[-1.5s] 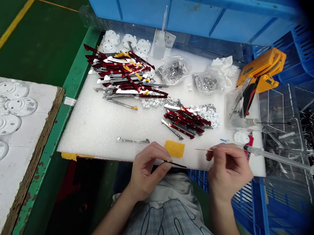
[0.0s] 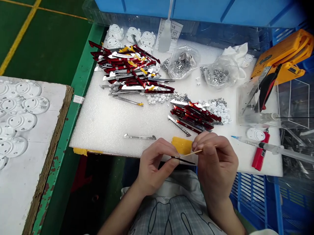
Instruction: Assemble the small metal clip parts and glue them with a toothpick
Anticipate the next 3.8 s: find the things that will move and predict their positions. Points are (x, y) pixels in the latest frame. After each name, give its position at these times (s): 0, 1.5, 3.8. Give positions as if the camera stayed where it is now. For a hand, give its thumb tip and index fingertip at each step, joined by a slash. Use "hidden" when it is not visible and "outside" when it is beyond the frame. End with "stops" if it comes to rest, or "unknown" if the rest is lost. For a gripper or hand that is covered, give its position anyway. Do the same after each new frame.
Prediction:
wooden toothpick: (199, 151) (198, 152) (215, 144)
long thin dark metal rod: (293, 117) (293, 117) (231, 173)
right hand: (205, 144)/(201, 153) (202, 145)/(199, 153) (292, 184)/(253, 177)

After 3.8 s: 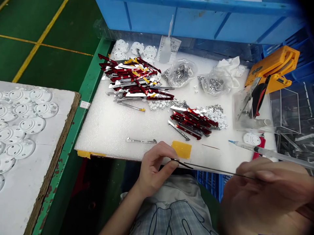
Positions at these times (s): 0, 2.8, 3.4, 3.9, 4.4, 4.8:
dark red and silver metal clip: (181, 163) (184, 164) (186, 182) (189, 189) (189, 193) (193, 182)
long thin dark metal rod: (223, 172) (287, 127) stops
left hand: (179, 162)/(180, 165) (179, 162)/(181, 164) (193, 189)/(193, 186) (196, 199)/(194, 195) (203, 205)/(197, 197) (191, 213)/(191, 201)
right hand: (275, 181)/(246, 177) (216, 178)/(216, 170) (192, 179)/(188, 181) (197, 186)/(196, 185) (187, 187)/(183, 187) (198, 172)/(200, 172)

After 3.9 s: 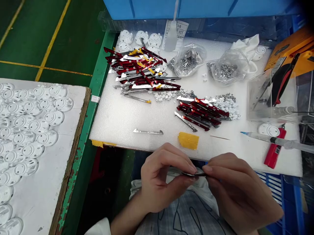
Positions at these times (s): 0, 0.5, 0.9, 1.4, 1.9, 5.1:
dark red and silver metal clip: (194, 174) (195, 177) (198, 169) (190, 166) (188, 169) outside
left hand: (201, 182)/(199, 178) (208, 187)/(202, 181) (195, 196)/(196, 185) (193, 164)/(196, 165) (206, 171)/(201, 171) (139, 101)/(145, 97)
right hand: (203, 173)/(202, 171) (193, 173)/(188, 173) (205, 160)/(206, 160) (193, 165)/(200, 168) (192, 165)/(195, 168) (192, 151)/(183, 152)

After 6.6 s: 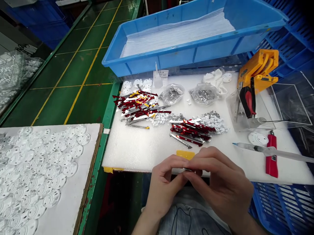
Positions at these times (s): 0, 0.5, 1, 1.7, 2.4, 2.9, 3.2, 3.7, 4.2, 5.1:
dark red and silver metal clip: (189, 170) (190, 173) (214, 162) (190, 176) (197, 177) (194, 178) (195, 183) (193, 184) (194, 188) (189, 181)
left hand: (193, 173)/(195, 170) (198, 170)/(192, 181) (197, 172)/(197, 166) (199, 173)/(201, 169) (201, 177)/(206, 175) (202, 177)/(198, 179) (203, 182)/(202, 182) (196, 185)/(197, 181) (198, 187)/(198, 184) (197, 178)/(195, 179)
right hand: (186, 164)/(182, 169) (182, 164)/(177, 168) (221, 153)/(225, 154) (182, 181)/(181, 183) (180, 189)/(184, 190) (191, 181)/(181, 179) (192, 177)/(181, 175) (192, 178)/(181, 177) (193, 180)/(185, 181) (187, 179)/(177, 176)

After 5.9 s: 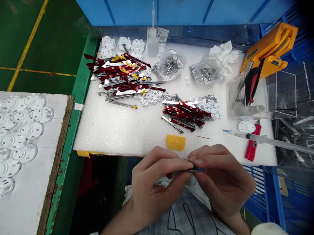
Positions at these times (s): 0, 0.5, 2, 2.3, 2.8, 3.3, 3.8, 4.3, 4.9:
dark red and silver metal clip: (190, 170) (188, 166) (173, 164) (168, 161) (165, 155) stops
wooden toothpick: (204, 137) (204, 137) (204, 137) (204, 137) (204, 135) (188, 139) (186, 139) (182, 136) (180, 138)
left hand: (189, 167)/(194, 169) (188, 163)/(195, 166) (178, 161)/(184, 169) (174, 157)/(177, 164) (170, 152)/(173, 156) (171, 151)/(174, 155) (170, 150)/(174, 156) (172, 150)/(176, 155) (173, 149)/(176, 155)
right hand: (190, 169)/(193, 166) (190, 163)/(192, 169) (192, 158)/(196, 161) (212, 152)/(215, 152) (206, 138)/(203, 140) (188, 142)/(185, 143) (187, 142)/(184, 143) (193, 142)/(192, 143) (189, 145)/(187, 144)

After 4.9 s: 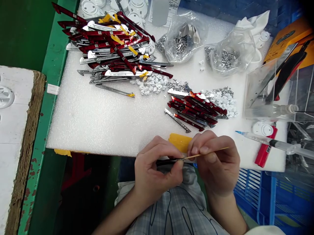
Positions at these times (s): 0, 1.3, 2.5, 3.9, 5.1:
wooden toothpick: (206, 153) (199, 143) (208, 154) (209, 137) (209, 137)
long thin dark metal rod: (306, 110) (306, 110) (306, 110) outside (239, 164)
left hand: (179, 155)/(185, 165) (176, 153)/(183, 164) (179, 154)/(186, 162) (172, 150)/(179, 158) (177, 156)/(183, 163)
right hand: (205, 153)/(204, 153) (198, 143)/(199, 144) (209, 153)/(204, 154) outside unknown

